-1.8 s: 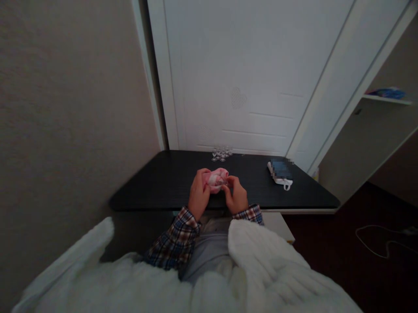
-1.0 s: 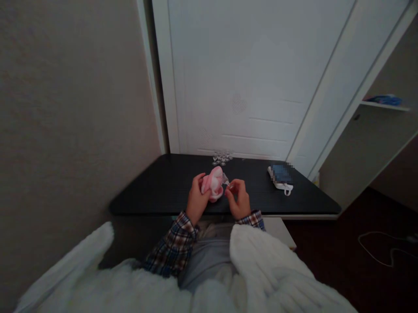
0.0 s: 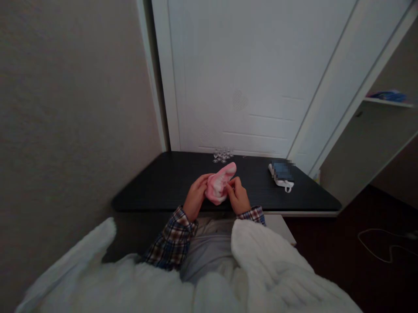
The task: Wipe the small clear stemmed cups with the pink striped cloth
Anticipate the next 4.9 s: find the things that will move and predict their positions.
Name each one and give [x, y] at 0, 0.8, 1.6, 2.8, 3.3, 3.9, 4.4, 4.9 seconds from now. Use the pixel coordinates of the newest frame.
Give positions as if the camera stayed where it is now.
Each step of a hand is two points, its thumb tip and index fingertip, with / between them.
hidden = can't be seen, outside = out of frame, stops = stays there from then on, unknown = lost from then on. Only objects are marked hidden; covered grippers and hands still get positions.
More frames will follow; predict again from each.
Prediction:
small clear stemmed cup: [223, 185] [225, 182] [227, 180] [226, 185] [228, 184] [231, 183] [229, 182] [227, 181]
left hand: [210, 185]/[215, 176] [218, 188]/[216, 179] [211, 181]/[208, 177] [216, 188]/[211, 176] [217, 187]/[217, 184] [219, 187]/[218, 184] [218, 188]/[218, 184] [216, 186]/[216, 181]
right hand: [228, 185]/[228, 187] [230, 185]/[230, 187] [232, 185]/[232, 186] [228, 186]/[229, 188] [227, 188]/[226, 188] [230, 185]/[233, 179] [231, 183]/[226, 186] [229, 186]/[228, 178]

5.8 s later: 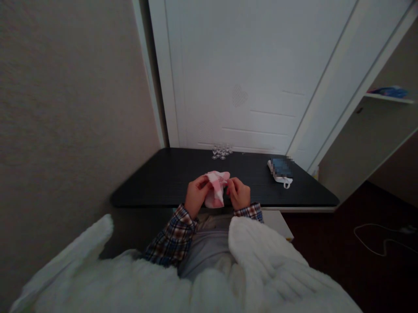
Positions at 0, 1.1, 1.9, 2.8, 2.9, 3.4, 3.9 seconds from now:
left hand: [215, 182]/[216, 177] [213, 179]/[213, 176] [207, 176]/[210, 179] [216, 184]/[215, 181] [215, 183]/[214, 181] stops
right hand: [228, 181]/[227, 185] [227, 184]/[227, 176] [228, 185]/[229, 176] [230, 181]/[226, 186] [229, 181]/[226, 184] [227, 183]/[227, 179] [224, 184]/[227, 172]

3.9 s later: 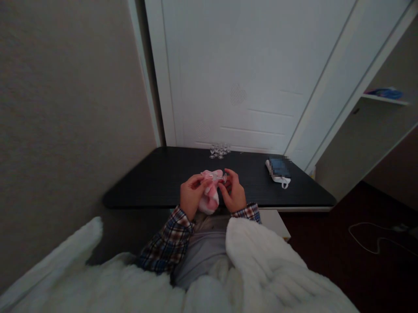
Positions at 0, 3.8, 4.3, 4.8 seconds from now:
right hand: [222, 184]/[225, 172] [233, 171]/[217, 175] [218, 178]/[216, 168] [219, 176]/[220, 169]

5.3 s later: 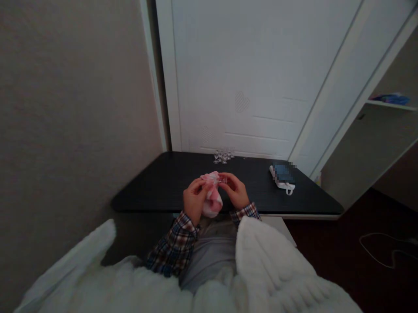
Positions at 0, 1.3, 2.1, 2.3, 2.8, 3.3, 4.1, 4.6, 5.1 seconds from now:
left hand: [210, 185]/[210, 183] [215, 187]/[215, 185] [214, 186]/[214, 184] [219, 190]/[219, 187] [215, 187]/[215, 185] [215, 187]/[215, 186] [213, 186]/[213, 186] stops
right hand: [221, 184]/[220, 174] [229, 179]/[228, 190] [226, 183]/[226, 174] [229, 178]/[226, 179] [228, 178]/[228, 189] [228, 178]/[225, 181] [227, 179]/[224, 193] [223, 184]/[223, 182] [224, 183]/[225, 176]

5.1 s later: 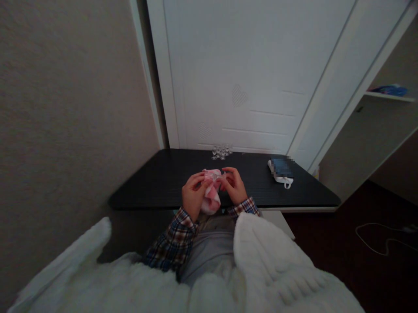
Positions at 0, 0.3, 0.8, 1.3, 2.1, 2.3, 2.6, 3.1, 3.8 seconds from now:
right hand: [221, 179]/[223, 172] [224, 177]/[223, 171] [221, 180]/[223, 177] [221, 177]/[221, 181] [223, 178]/[223, 174] [225, 176]/[222, 177] [224, 175]/[222, 183] [225, 175]/[223, 189] [224, 175]/[221, 183]

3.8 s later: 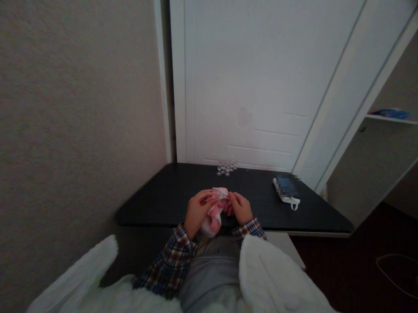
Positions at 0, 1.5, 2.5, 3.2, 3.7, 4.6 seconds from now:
left hand: [217, 200]/[217, 196] [211, 195]/[207, 184] stops
right hand: [230, 193]/[226, 201] [222, 201]/[221, 198] stops

